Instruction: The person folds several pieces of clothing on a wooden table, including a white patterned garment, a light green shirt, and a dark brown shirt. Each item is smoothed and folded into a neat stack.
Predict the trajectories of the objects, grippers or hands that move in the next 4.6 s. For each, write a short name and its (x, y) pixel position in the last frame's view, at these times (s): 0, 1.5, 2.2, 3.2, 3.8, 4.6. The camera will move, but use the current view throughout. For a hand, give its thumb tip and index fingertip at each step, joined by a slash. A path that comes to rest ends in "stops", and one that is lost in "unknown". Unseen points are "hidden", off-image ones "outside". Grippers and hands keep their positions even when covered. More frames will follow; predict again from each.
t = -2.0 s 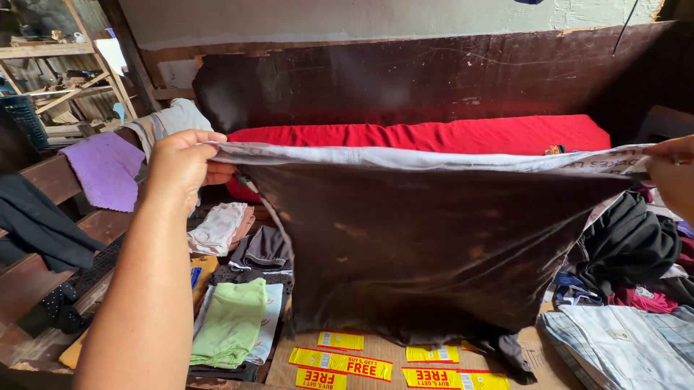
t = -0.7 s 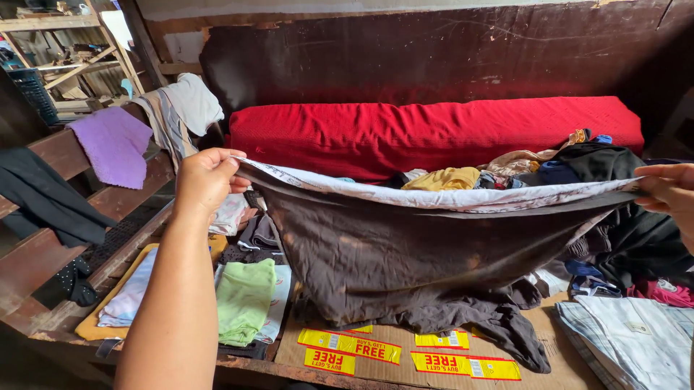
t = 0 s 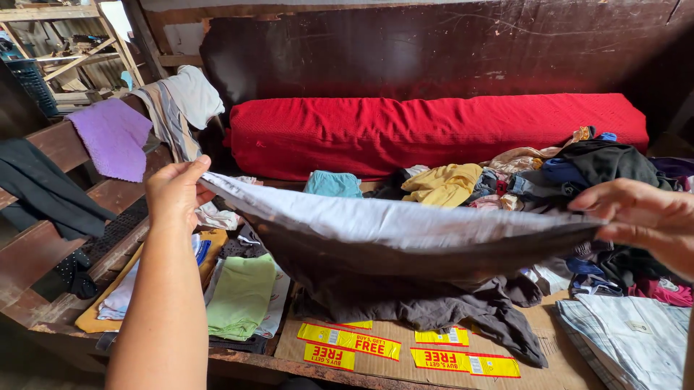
dark brown shirt with white panel: (401, 265) (433, 273) (436, 258) (471, 166) (438, 189) (431, 243)
left hand: (209, 162)/(207, 163) (373, 284)/(385, 271) (339, 267)/(321, 260) (346, 33)/(336, 18) (316, 64)/(311, 49) (404, 143)/(401, 87)
right hand: (595, 221)/(585, 209) (456, 183)/(459, 175) (509, 162)/(511, 156) (646, 37)/(644, 32) (639, 49)/(629, 45) (464, 118)/(467, 109)

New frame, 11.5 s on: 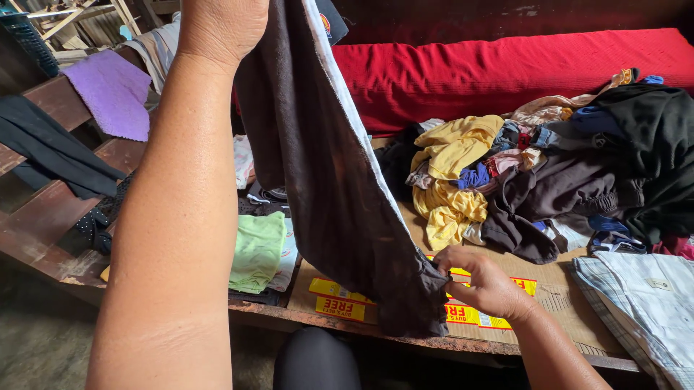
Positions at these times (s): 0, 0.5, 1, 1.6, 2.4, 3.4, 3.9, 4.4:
dark brown shirt with white panel: (331, 184) (349, 174) (369, 174) (348, 204) (418, 244) (414, 258) stops
right hand: (449, 288)/(445, 276) (505, 233)/(501, 219) (542, 197)/(545, 173) (509, 238)/(519, 225) (582, 188)/(600, 177) (492, 331)/(495, 314) (547, 350)/(536, 328) (530, 309)/(549, 304)

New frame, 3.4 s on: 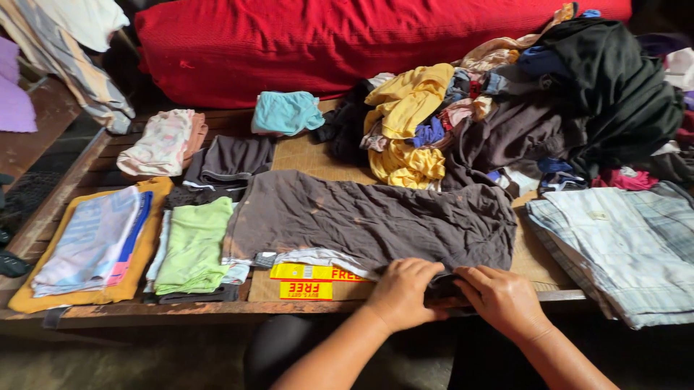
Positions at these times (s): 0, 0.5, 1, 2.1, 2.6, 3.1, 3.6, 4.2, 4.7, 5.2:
dark brown shirt with white panel: (374, 225) (377, 224) (378, 224) (373, 223) (386, 230) (393, 223) (387, 230) (387, 217) stops
left hand: (438, 312)/(436, 270) (421, 288)/(434, 271) (421, 257)/(417, 248) (476, 277)/(479, 264) (507, 291)/(506, 268) (394, 243)/(369, 216) (311, 238)/(275, 221) (304, 188)/(280, 175) (257, 209)/(248, 206) (266, 211)/(262, 213)
right hand: (456, 286)/(458, 269) (506, 292)/(495, 273) (488, 256)/(504, 247) (486, 213)/(483, 206) (509, 203)/(517, 193) (452, 219)/(468, 193) (376, 224)/(387, 196) (374, 220)/(385, 193) stops

